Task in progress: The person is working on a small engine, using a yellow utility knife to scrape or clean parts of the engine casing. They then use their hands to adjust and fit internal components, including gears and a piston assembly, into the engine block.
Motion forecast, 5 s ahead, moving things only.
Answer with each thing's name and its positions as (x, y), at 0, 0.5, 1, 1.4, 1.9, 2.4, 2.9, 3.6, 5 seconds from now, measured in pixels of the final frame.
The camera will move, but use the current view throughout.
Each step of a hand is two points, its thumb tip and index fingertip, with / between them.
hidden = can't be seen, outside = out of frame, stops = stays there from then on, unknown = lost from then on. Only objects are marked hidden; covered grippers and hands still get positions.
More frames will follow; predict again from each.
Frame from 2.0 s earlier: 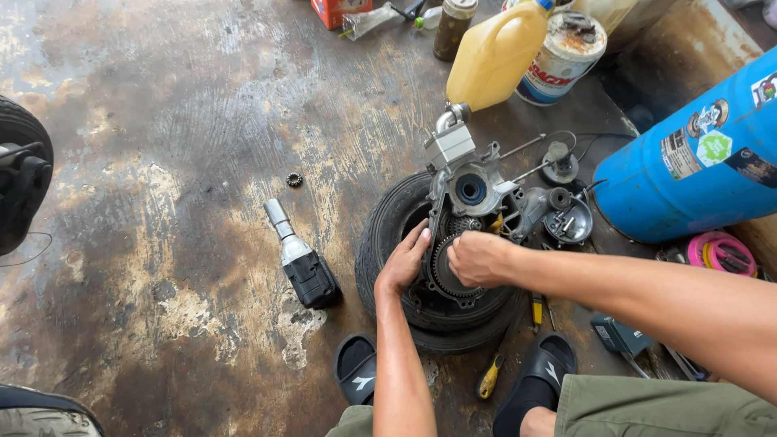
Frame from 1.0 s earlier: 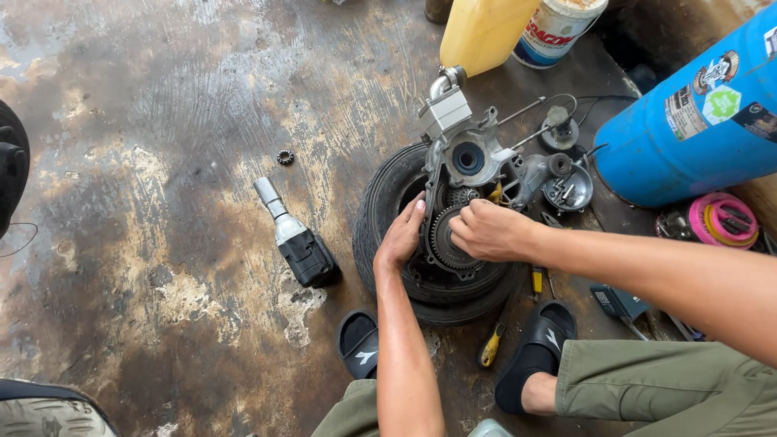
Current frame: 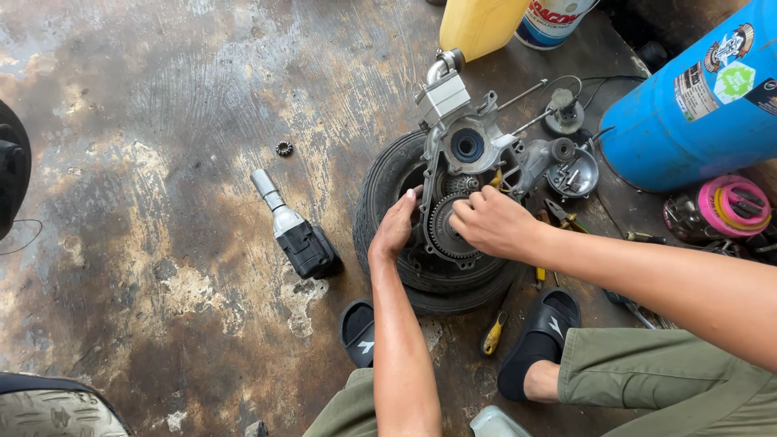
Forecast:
silver engine casing: (467, 160) (467, 162) (464, 163) (463, 162) (460, 175) (464, 170) (495, 158) (476, 174) (476, 174)
large gear with shaft: (454, 227) (456, 231) (457, 229) (455, 228) (457, 244) (470, 259) (486, 235) (486, 236) (461, 231)
left hand: (416, 190)/(426, 185) (405, 192)/(412, 203) (403, 190)/(420, 207) (403, 189)/(415, 204) (406, 196)/(414, 221) (419, 182)/(408, 219) (451, 156)/(446, 177) (483, 222)/(491, 212) (456, 250)/(454, 222)
right hand: (466, 223)/(466, 210) (465, 243)/(480, 220) (448, 229)/(477, 241) (449, 238)/(475, 245) (453, 258)/(476, 267) (461, 273)/(495, 282) (494, 263)/(503, 257) (551, 231)/(558, 224) (467, 244)/(463, 228)

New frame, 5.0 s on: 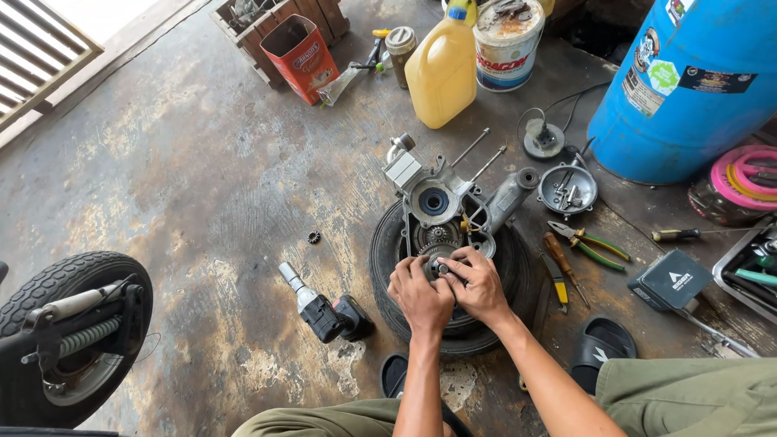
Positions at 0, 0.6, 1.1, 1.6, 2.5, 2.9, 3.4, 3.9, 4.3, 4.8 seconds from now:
silver engine casing: (435, 210) (435, 210) (435, 210) (435, 210) (453, 206) (471, 209) (469, 217) (462, 217) (476, 225) (473, 223)
large gear with shaft: (437, 265) (441, 266) (441, 262) (440, 266) (462, 275) (467, 283) (462, 288) (454, 285) (458, 286) (451, 286)
left hand: (440, 282)/(430, 257) (444, 276)/(437, 254) (442, 275)/(426, 253) (443, 279)/(420, 252) (440, 227)/(422, 228) (460, 231)/(430, 219) (460, 240)/(416, 219) (467, 231)/(426, 215) (470, 240)/(435, 215) (444, 242)/(430, 230)
right hand: (444, 275)/(437, 262) (442, 271)/(438, 263) (440, 267)/(446, 261) (442, 277)/(446, 266) (463, 282)/(467, 279) (468, 292)/(475, 286) (464, 295)/(474, 294) (458, 295)/(471, 292) (453, 295)/(461, 299) (456, 302)/(467, 304)

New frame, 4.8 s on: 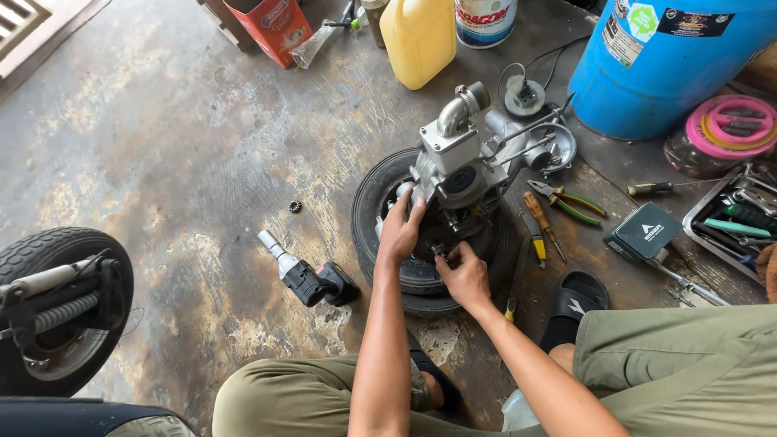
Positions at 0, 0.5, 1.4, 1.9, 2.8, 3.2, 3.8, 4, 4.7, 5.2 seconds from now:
silver engine casing: (454, 181) (454, 182) (454, 184) (453, 179) (458, 186) (459, 183) (437, 175) (417, 183) (417, 187) (423, 189)
large gear with shaft: (435, 245) (434, 246) (433, 243) (434, 240) (432, 248) (436, 247) (422, 246) (416, 247) (427, 260) (427, 260)
loose black tire: (425, 221) (425, 221) (425, 221) (425, 221) (425, 221) (425, 221) (425, 221) (425, 221) (425, 230) (435, 237)
left hand: (424, 200)/(412, 190) (420, 249)/(404, 206) (423, 243)/(405, 211) (426, 233)/(404, 212) (457, 181)/(426, 153) (460, 182)/(423, 153) (446, 175)/(398, 150) (428, 182)/(384, 161) (439, 176)/(391, 147) (442, 179)/(393, 159)
right hand: (440, 260)/(451, 262) (438, 262)/(450, 275) (432, 259)/(449, 274) (440, 248)/(441, 274) (439, 252)/(440, 270) (446, 258)/(444, 260) (431, 249)/(434, 265) (430, 251)/(430, 262) (439, 293)/(447, 248) (470, 274)/(480, 232)

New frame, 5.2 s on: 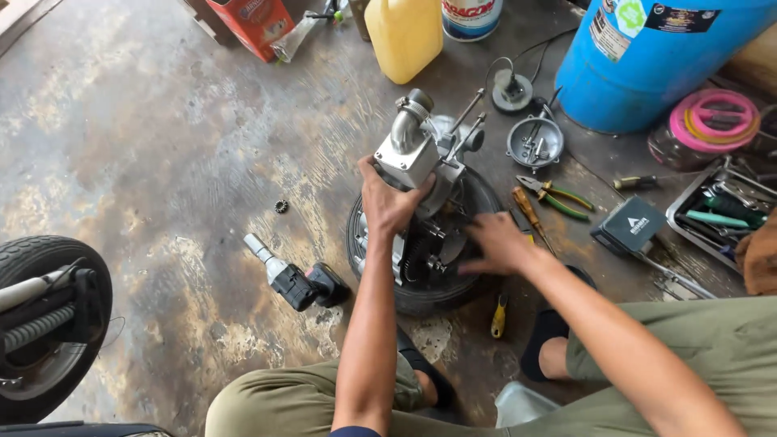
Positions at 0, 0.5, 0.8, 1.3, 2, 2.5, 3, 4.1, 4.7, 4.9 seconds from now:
left hand: (433, 179)/(381, 159) (421, 200)/(377, 160) (527, 165)/(543, 178) (602, 227)/(593, 220) (345, 215)/(356, 219) (375, 222)/(378, 223) (370, 222)/(374, 222) stops
right hand: (462, 272)/(470, 229) (566, 178)/(532, 193) (591, 210)/(559, 186) (578, 228)/(579, 223) (432, 275)/(450, 264) (442, 274)/(451, 277) (446, 265)/(443, 288) (431, 274)/(445, 261) (438, 257)/(431, 284) (428, 274)/(442, 265)

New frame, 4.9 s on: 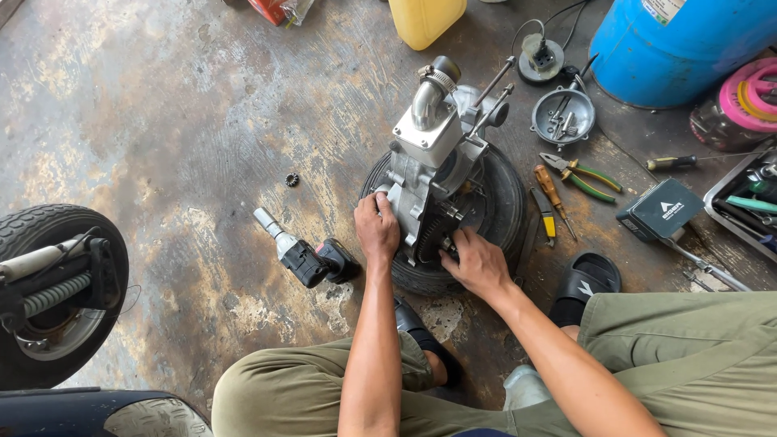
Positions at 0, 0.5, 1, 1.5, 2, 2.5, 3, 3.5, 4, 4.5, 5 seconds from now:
right hand: (442, 251)/(457, 242) (453, 232)/(440, 261) (441, 247)/(456, 249) (442, 249)/(458, 241) (451, 240)/(451, 258) (450, 236)/(441, 259) (447, 230)/(459, 215) (451, 218)/(461, 220) (459, 213)/(462, 219) (451, 221)/(458, 226) (449, 219)/(459, 221)

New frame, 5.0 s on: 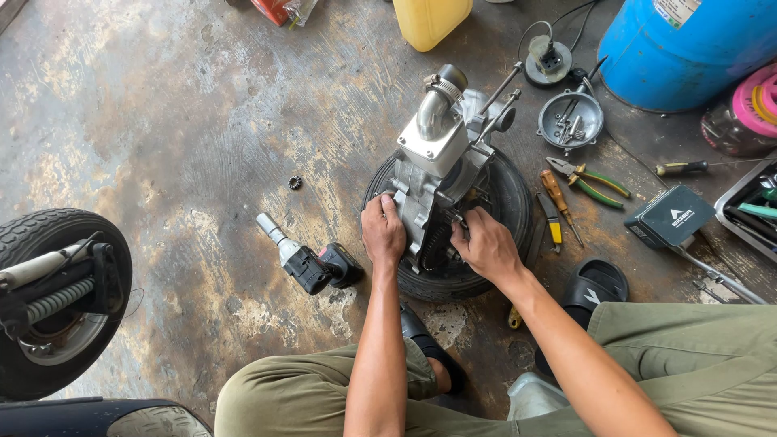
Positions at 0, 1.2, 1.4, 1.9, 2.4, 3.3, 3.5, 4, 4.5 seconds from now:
right hand: (455, 222)/(465, 224) (452, 226)/(465, 220) (450, 227)/(463, 220) (452, 226)/(459, 229) (452, 225)/(461, 212) (445, 250)/(459, 252) (447, 246)/(449, 265) (443, 256)/(462, 244) (445, 253)/(459, 257)

